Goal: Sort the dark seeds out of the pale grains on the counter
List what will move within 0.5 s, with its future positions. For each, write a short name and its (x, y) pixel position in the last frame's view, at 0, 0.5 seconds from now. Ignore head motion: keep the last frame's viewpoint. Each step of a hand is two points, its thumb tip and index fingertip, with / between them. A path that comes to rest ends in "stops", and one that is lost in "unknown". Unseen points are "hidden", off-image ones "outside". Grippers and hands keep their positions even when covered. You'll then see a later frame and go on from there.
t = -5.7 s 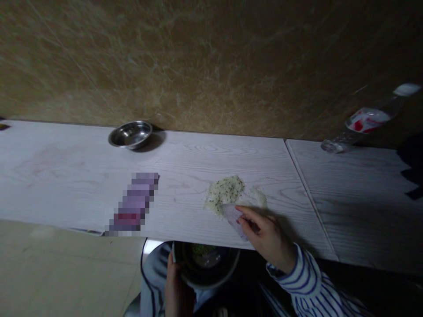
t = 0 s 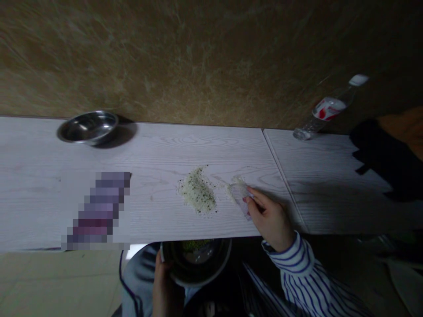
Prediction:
clear plastic protractor: (241, 199) (236, 210)
right hand: (245, 199)/(238, 190) (243, 208)/(234, 199)

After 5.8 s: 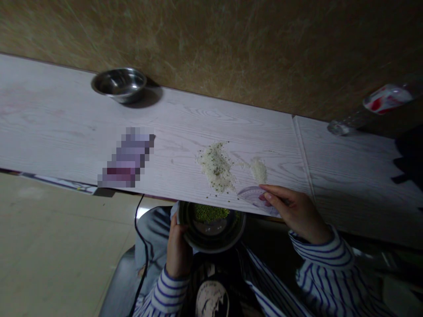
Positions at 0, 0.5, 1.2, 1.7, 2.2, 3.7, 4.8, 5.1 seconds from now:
clear plastic protractor: (256, 199) (245, 194) (248, 189) (237, 189) (240, 197) (243, 193) (236, 191) (234, 192)
right hand: (263, 194)/(252, 189) (251, 188)/(240, 184) (247, 182)/(240, 179) (242, 182)/(233, 179) (244, 190)/(234, 188) (248, 186)/(238, 183) (238, 185)/(229, 182) (235, 184)/(227, 182)

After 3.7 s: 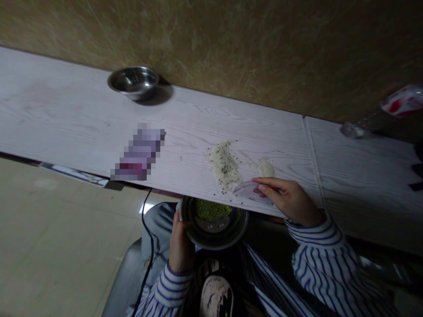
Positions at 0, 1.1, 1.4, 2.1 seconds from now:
clear plastic protractor: (251, 192) (244, 189) (241, 190) (239, 190)
right hand: (256, 185)/(246, 182) (246, 183)/(237, 180) (243, 183)/(235, 180) (240, 182)/(232, 179)

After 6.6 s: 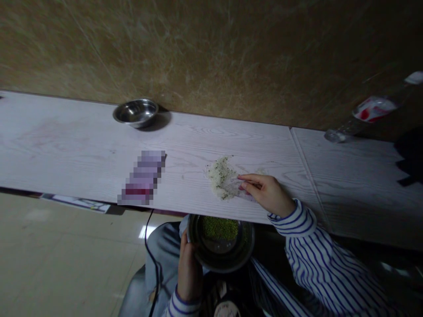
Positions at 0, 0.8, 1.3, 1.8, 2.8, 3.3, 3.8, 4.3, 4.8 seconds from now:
clear plastic protractor: (235, 186) (240, 201) (245, 210) (247, 208) (245, 208) (245, 211) (250, 202) (243, 209) (242, 200)
right hand: (239, 184)/(231, 179) (245, 195)/(235, 191) (250, 203)/(241, 201) (249, 202)/(241, 199) (246, 202)/(241, 199) (246, 205)/(239, 202) (248, 196)/(245, 194) (244, 204)/(238, 201) (242, 193)/(238, 190)

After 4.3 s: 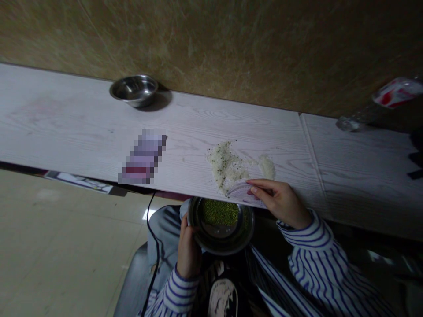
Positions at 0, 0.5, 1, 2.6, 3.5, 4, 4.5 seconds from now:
clear plastic protractor: (245, 193) (244, 184) (246, 184) (246, 190) (241, 189) (237, 190) (236, 180)
right hand: (246, 188)/(240, 185) (245, 177)/(240, 175) (248, 178)/(242, 175) (246, 185)/(241, 183) (243, 183)/(237, 181) (240, 184)/(231, 182) (239, 175)/(230, 172)

